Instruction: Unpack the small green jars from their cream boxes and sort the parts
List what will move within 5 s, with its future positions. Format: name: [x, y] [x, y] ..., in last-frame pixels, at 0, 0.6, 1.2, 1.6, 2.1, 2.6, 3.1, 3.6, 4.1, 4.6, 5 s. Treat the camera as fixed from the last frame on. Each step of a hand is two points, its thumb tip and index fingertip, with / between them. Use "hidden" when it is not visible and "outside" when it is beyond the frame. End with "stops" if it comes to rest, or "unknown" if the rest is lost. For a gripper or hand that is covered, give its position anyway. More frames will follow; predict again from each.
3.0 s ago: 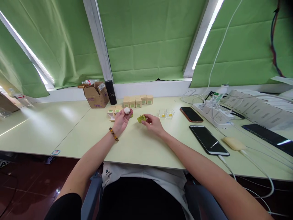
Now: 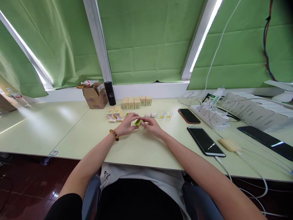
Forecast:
left hand: [138, 127]/[144, 120] [139, 121]/[138, 115] [138, 121]/[138, 114] [138, 119]/[138, 118] [138, 120]/[137, 120] [140, 120]/[137, 118] [141, 123]/[139, 116] [141, 125]/[141, 118] [141, 124]/[141, 117] stops
right hand: [140, 122]/[137, 121] [139, 124]/[141, 116] [140, 122]/[141, 115] [140, 122]/[140, 115] [140, 123]/[139, 116] [140, 122]/[139, 115] [141, 123]/[140, 115] [143, 121]/[139, 121] [144, 119]/[141, 121] stops

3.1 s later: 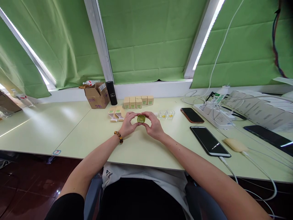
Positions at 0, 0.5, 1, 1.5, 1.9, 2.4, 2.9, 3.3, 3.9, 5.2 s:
green jar lid: [141, 119] [141, 121] [142, 120] [141, 119] [141, 119] [136, 115] [132, 111] [126, 109] [126, 110] [129, 114]
small yellow ring insert: hidden hidden hidden hidden hidden [141, 122] [146, 117] [146, 116] [140, 116] [140, 115]
left hand: [142, 123]/[141, 115] [143, 124]/[142, 117] [142, 123]/[142, 117] [142, 122]/[141, 116] [142, 122]/[140, 115] [137, 118]/[135, 112] [130, 110]/[131, 111] [124, 107]/[126, 112] [126, 113]/[126, 114] [127, 117]/[127, 117]
right hand: [142, 122]/[141, 114] [145, 120]/[140, 120] [146, 119]/[142, 121] [145, 119]/[143, 122] [145, 120]/[142, 122] [143, 121]/[141, 123] [149, 116]/[147, 118] [148, 116]/[147, 118] [142, 116]/[139, 117] [141, 115]/[138, 113]

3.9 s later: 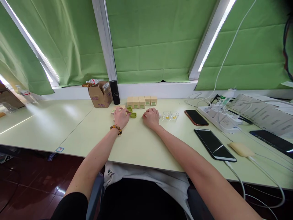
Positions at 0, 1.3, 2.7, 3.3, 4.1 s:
left hand: [130, 113]/[129, 114] [130, 116]/[130, 117] [145, 117]/[145, 115] [153, 116]/[152, 115] [153, 117]/[152, 116]
right hand: [145, 116]/[143, 117] [145, 115]/[141, 114] [163, 115]/[159, 111] [162, 117]/[159, 115] [161, 117]/[158, 113]

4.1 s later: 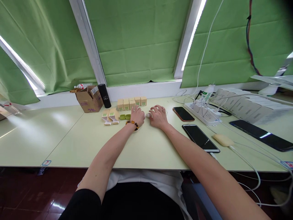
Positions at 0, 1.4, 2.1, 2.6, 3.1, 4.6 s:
small cream box: [143, 101] [143, 101] [144, 101] [142, 100] [133, 126] [136, 124]
left hand: [143, 117]/[142, 117] [126, 124]/[128, 123] [126, 123]/[130, 122] [123, 118]/[126, 117] [126, 126]/[131, 118] [131, 129]/[131, 119]
right hand: [151, 117]/[148, 113] [141, 109]/[139, 109] [145, 105]/[144, 99] [143, 103]/[144, 97] [135, 132]/[137, 118] [143, 126]/[140, 117]

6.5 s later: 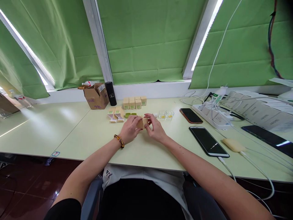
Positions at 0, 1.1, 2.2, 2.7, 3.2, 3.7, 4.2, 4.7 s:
small cream box: [142, 123] [143, 124] [143, 121] [142, 120] [141, 122] [141, 123] [139, 120] [132, 113]
small jar with green lid: hidden hidden hidden hidden hidden hidden [149, 118] [146, 125]
left hand: [141, 128]/[143, 119] [140, 128]/[144, 122] [140, 127]/[141, 119] [140, 127]/[142, 115] [140, 127]/[141, 114] [142, 129]/[145, 117] [138, 124]/[139, 113] [132, 114]/[129, 106]
right hand: [145, 125]/[144, 115] [144, 127]/[144, 115] [154, 117]/[150, 113] [152, 123]/[145, 121] [148, 121]/[145, 121] [145, 123]/[145, 126] [151, 114]/[153, 117] [149, 122]/[148, 123]

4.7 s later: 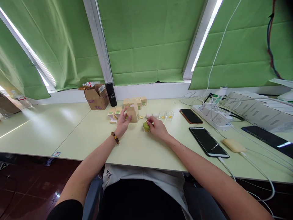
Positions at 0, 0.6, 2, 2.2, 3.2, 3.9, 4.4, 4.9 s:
small cream box: [132, 114] [134, 114] [145, 113] [146, 114] [146, 114] [145, 115] stops
left hand: [132, 115]/[129, 107] [131, 115]/[135, 113] [140, 123]/[138, 113] [140, 124]/[139, 113] [140, 126]/[140, 114] [141, 128]/[140, 114] [142, 126]/[140, 114] [142, 125]/[140, 113]
right hand: [149, 122]/[148, 123] [144, 122]/[144, 120] [144, 120]/[147, 116] [144, 120]/[145, 117] [145, 119]/[146, 117] [148, 116]/[146, 117] [146, 118]/[147, 117] [146, 118]/[148, 115]

